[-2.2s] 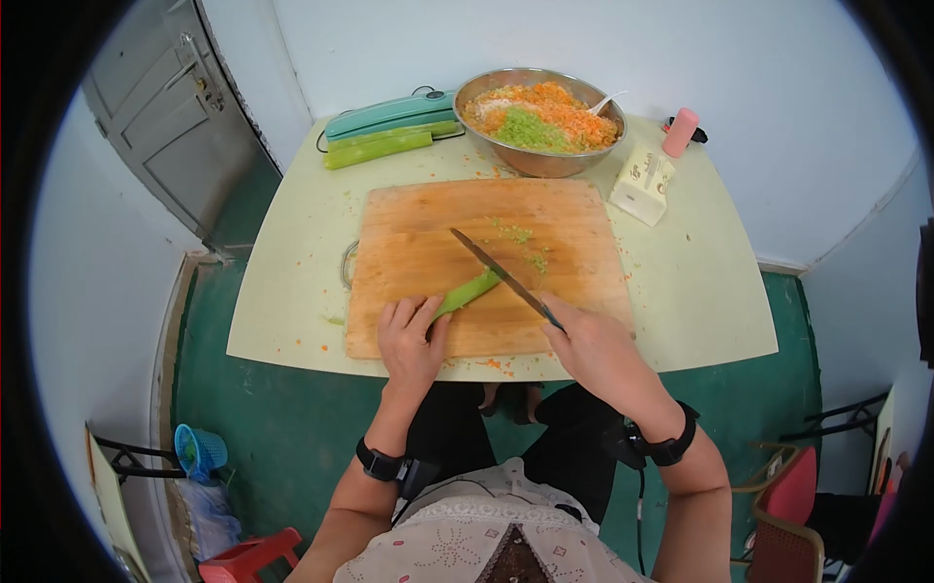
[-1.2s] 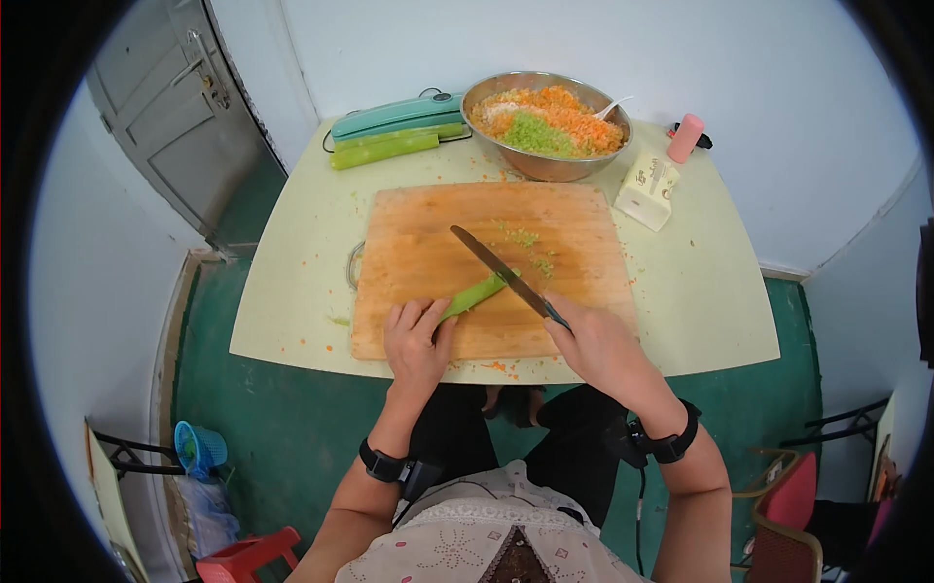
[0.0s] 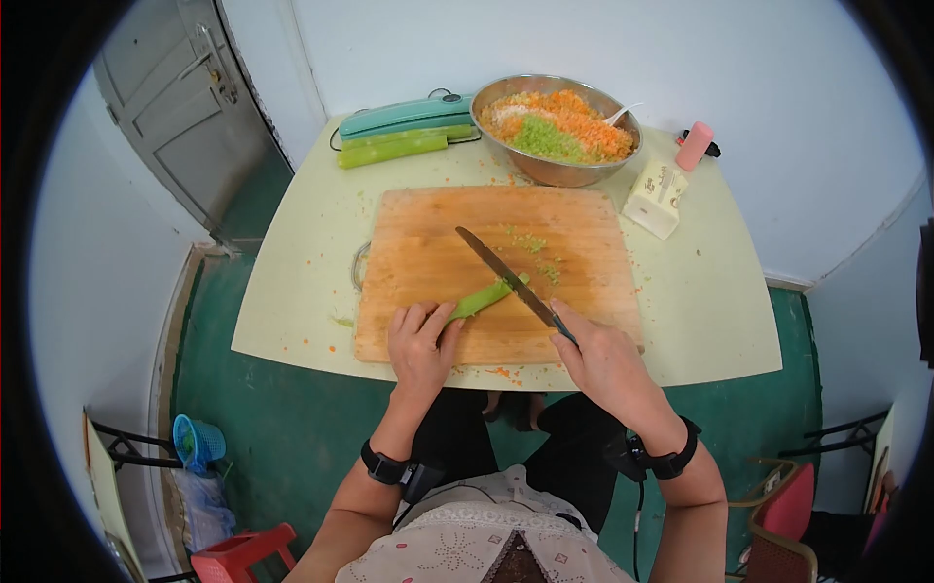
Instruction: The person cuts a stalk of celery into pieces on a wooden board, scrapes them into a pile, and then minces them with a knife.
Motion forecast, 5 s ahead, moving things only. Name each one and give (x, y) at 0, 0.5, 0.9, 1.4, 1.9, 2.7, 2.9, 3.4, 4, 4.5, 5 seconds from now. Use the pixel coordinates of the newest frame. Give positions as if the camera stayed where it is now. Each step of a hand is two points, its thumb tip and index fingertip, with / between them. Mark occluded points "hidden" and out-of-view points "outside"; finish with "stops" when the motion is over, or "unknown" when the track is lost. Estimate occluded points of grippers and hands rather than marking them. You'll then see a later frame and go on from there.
right hand: (557, 342)/(559, 304) (542, 323)/(547, 292) (549, 337)/(551, 299) (537, 329)/(540, 298) (545, 329)/(549, 293) (532, 322)/(535, 292) (535, 322)/(539, 294) (542, 333)/(547, 307) (526, 326)/(535, 300) (533, 331)/(540, 308) (527, 325)/(536, 309)

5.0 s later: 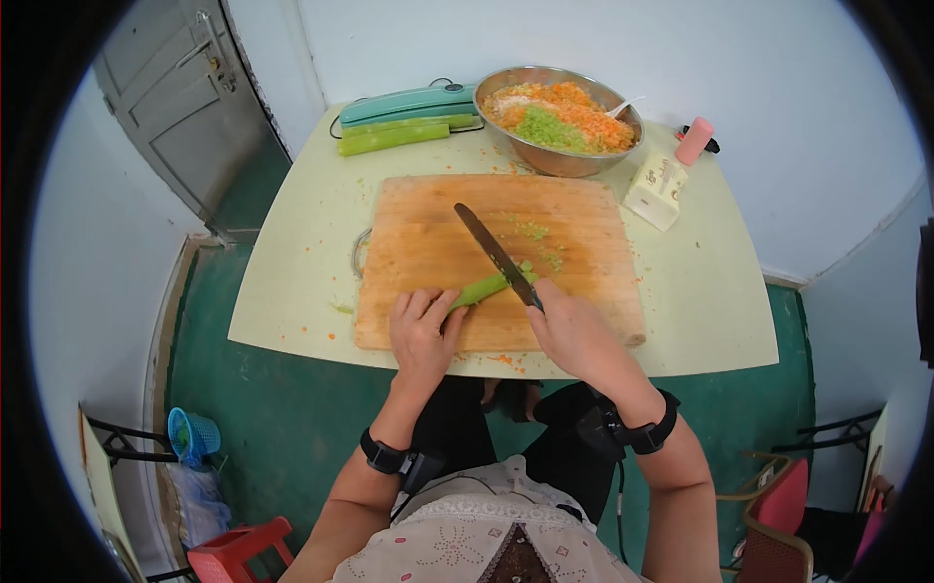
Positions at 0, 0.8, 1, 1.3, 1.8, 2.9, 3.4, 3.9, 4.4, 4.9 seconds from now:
right hand: (532, 311)/(541, 296) (537, 314)/(555, 318) (534, 313)/(551, 318) (530, 308)/(546, 313) (542, 315)/(557, 308) (525, 309)/(537, 301) (533, 316)/(549, 312) (532, 315)/(548, 311) (525, 309)/(539, 308) (529, 301)/(543, 298)

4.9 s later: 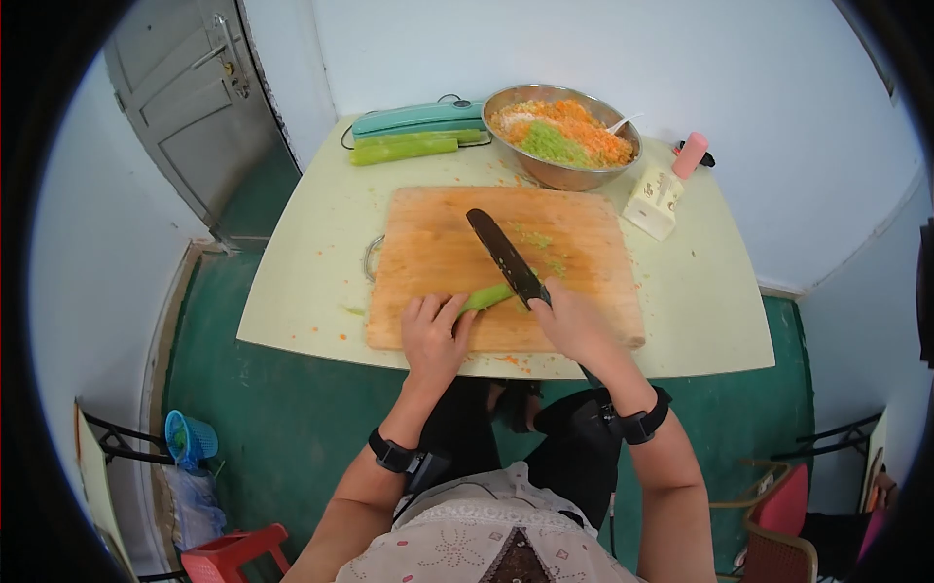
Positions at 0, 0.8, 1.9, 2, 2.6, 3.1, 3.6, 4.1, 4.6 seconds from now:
kitchen knife with dark blade: (514, 267) (508, 265) (500, 269) (502, 269) (520, 283) (544, 282) stops
green celery stalk: (479, 299) (480, 299) (481, 299) (481, 299) (436, 255) stops
left hand: (468, 312)/(463, 296) (470, 313)/(466, 296) (471, 314)/(467, 296) (471, 314)/(467, 295) (428, 267)/(422, 248) stops
right hand: (535, 303)/(548, 301) (537, 314)/(551, 313) (525, 310)/(540, 310) (529, 311)/(541, 309) (540, 330)/(548, 296) (563, 326)/(557, 303) (567, 311)/(563, 285) stops

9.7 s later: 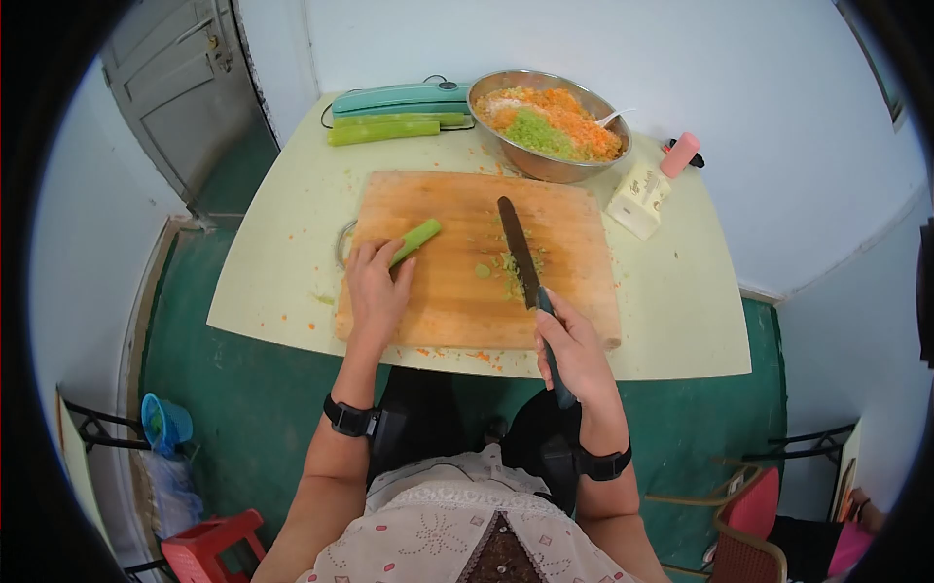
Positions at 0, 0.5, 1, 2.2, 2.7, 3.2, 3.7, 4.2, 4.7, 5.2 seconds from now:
kitchen knife with dark blade: (531, 287) (538, 288) (548, 288) hidden (518, 278) (506, 275) (519, 283) (524, 287) (515, 301) (551, 276)
chopped celery pieces: (512, 270) (512, 270) (512, 270) (512, 270) (512, 270) (531, 268) (537, 263) (526, 260) (509, 263) (509, 263)
right hand: (540, 314)/(536, 290) (546, 315)/(540, 291) (560, 313)/(555, 291) unknown

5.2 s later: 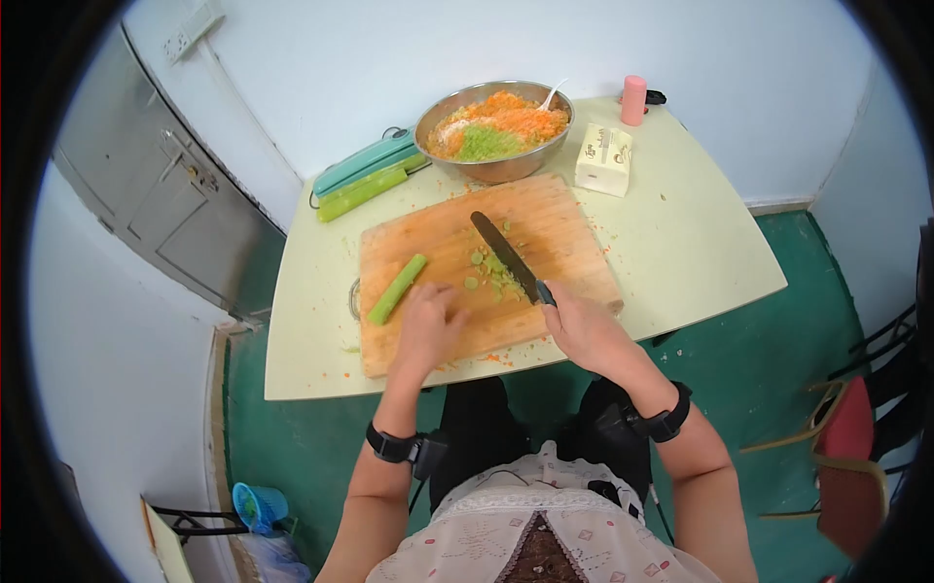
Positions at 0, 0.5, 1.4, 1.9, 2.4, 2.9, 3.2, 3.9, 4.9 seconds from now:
kitchen knife with dark blade: (515, 265) (494, 263) (502, 255) (521, 223) (497, 250) (495, 249) (493, 258) (486, 258) (508, 246)
left hand: (460, 305)/(452, 287) (468, 309)/(453, 295) (407, 307)/(386, 283) stops
right hand: (546, 307)/(549, 291) (531, 300)/(536, 270) (537, 296)/(540, 260) (549, 263)/(553, 231) (536, 290)/(536, 255) (532, 290)/(533, 255) (529, 295)/(530, 258) (520, 298)/(522, 259) (540, 284)/(542, 246)

